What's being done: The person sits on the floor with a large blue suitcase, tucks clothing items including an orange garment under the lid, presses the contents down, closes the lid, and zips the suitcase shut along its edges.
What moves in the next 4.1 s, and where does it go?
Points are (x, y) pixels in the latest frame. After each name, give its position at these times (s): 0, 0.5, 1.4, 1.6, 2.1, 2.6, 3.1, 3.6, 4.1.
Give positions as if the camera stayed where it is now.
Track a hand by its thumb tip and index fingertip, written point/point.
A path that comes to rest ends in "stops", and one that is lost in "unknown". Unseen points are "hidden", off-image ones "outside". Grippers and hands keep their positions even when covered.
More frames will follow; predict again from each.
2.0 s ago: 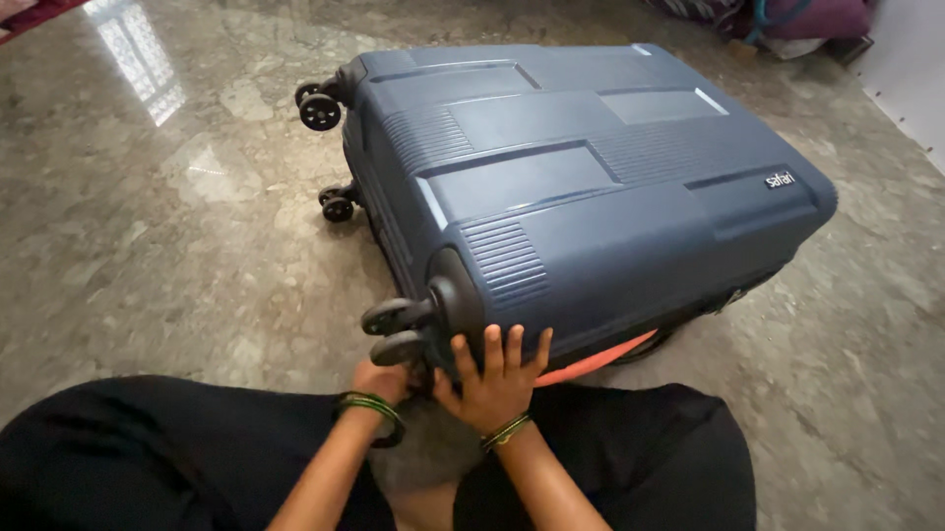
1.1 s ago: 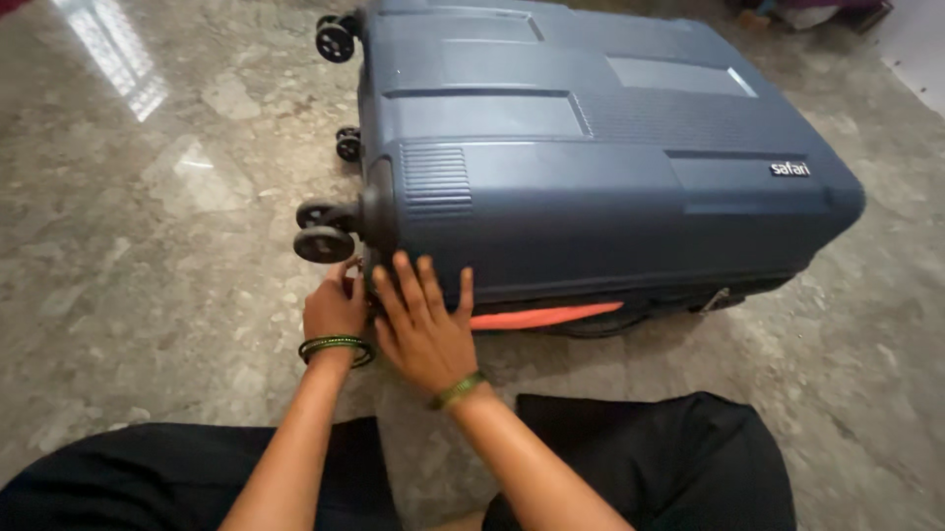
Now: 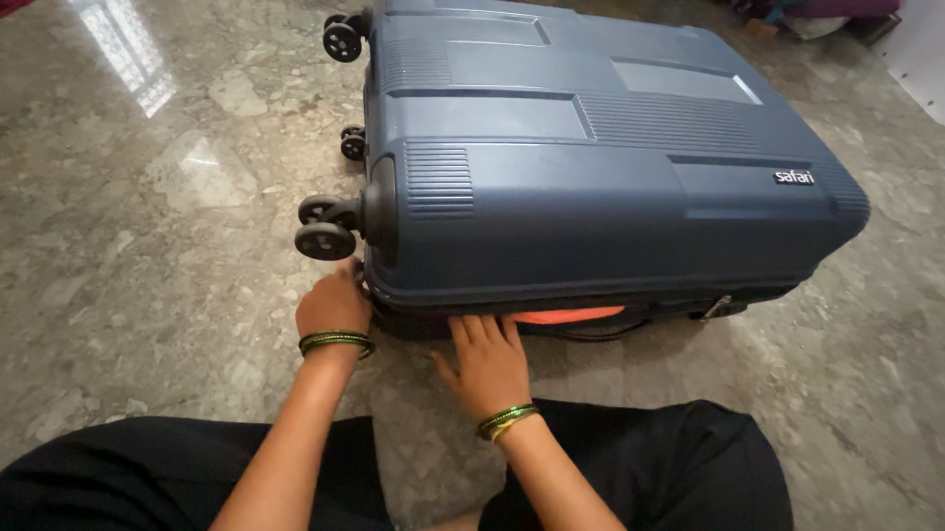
left hand: (353, 281)/(358, 267) (355, 303)/(356, 301) (380, 340)/(369, 330) (380, 312)/(371, 313) (386, 302)/(372, 299) (387, 304)/(372, 298) (381, 314)/(374, 314) (387, 341)/(382, 331) (393, 332)/(393, 333)
right hand: (436, 355)/(456, 315) (438, 351)/(453, 308) (442, 346)/(457, 299) (434, 368)/(453, 307) (410, 363)/(404, 306) (407, 340)/(416, 300) (401, 340)/(411, 303) (417, 339)/(417, 314) (493, 328)/(488, 320)

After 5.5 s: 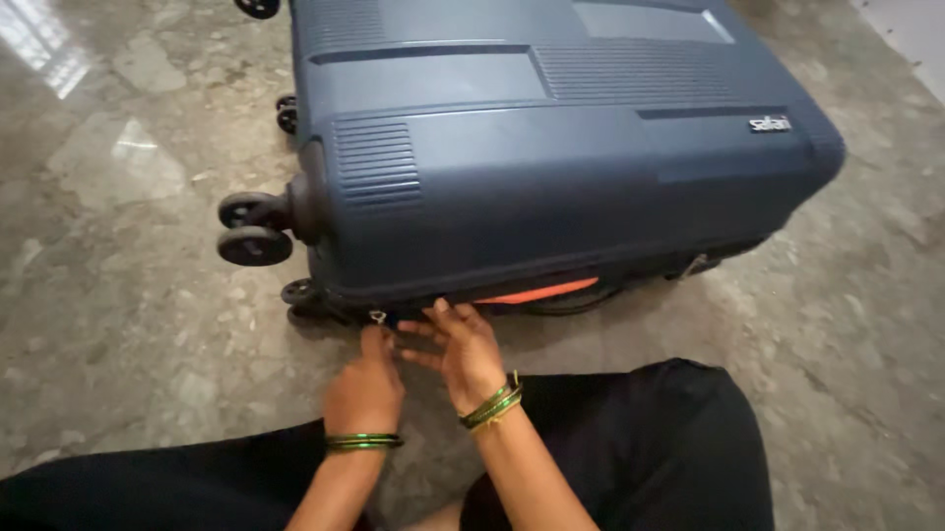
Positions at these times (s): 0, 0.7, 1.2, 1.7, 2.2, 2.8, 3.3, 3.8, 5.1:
large blue hard-shell suitcase: (549, 145) (543, 148) (541, 151) (533, 150) (532, 148) (531, 148) (531, 143) (500, 170) (500, 170)
orange garment: (534, 294) (537, 286) (556, 279) (553, 277) (538, 282) (509, 280) (503, 276) (454, 300) (392, 296)
left hand: (388, 349)/(379, 341) (368, 322)/(364, 319) (372, 332)/(379, 328) (436, 339)/(428, 314) (427, 331)/(434, 321) (431, 317)/(435, 323) (413, 319)/(426, 321) (388, 322)/(375, 305) (469, 326)/(471, 300)
right hand: (443, 303)/(435, 311) (483, 347)/(481, 299) (475, 335)/(477, 286) (465, 315)/(472, 295) (538, 331)/(528, 289) (538, 290)/(542, 289) (539, 283)/(544, 286) (491, 314)/(491, 316) (499, 316)/(492, 293)

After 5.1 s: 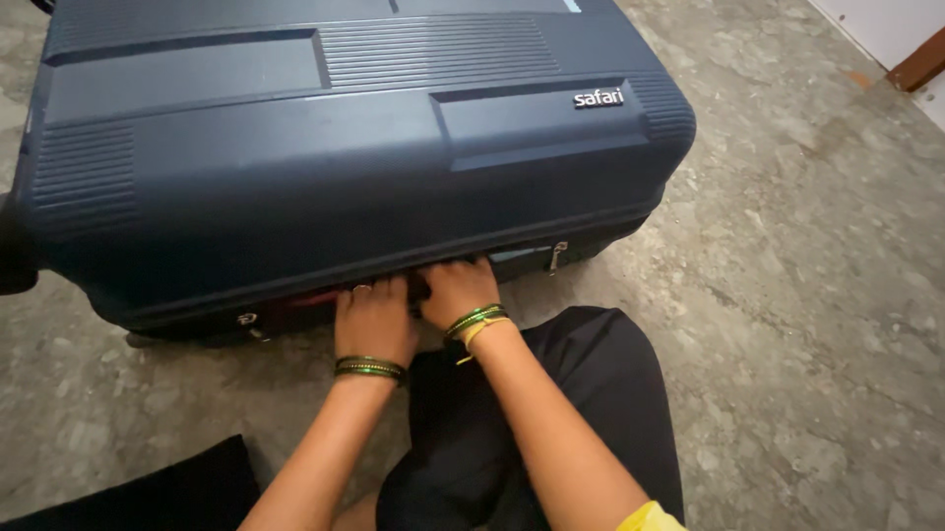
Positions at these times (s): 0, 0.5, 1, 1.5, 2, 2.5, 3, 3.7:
orange garment: (313, 299) (349, 291) (354, 285) (360, 288) (354, 289) (416, 274) hidden hidden
left hand: (400, 314)/(397, 287) (387, 315)/(388, 283) (392, 313)/(388, 275) (272, 329)/(237, 320) (275, 322)/(269, 321) (348, 313)/(338, 317) (416, 296)/(408, 290) (414, 302)/(413, 290)
right hand: (429, 298)/(420, 276) (489, 301)/(485, 261) (474, 283)/(484, 253) (377, 366)/(348, 309) (378, 361)/(352, 312) (395, 315)/(390, 303) (554, 236)/(584, 227) (548, 241)/(556, 249)

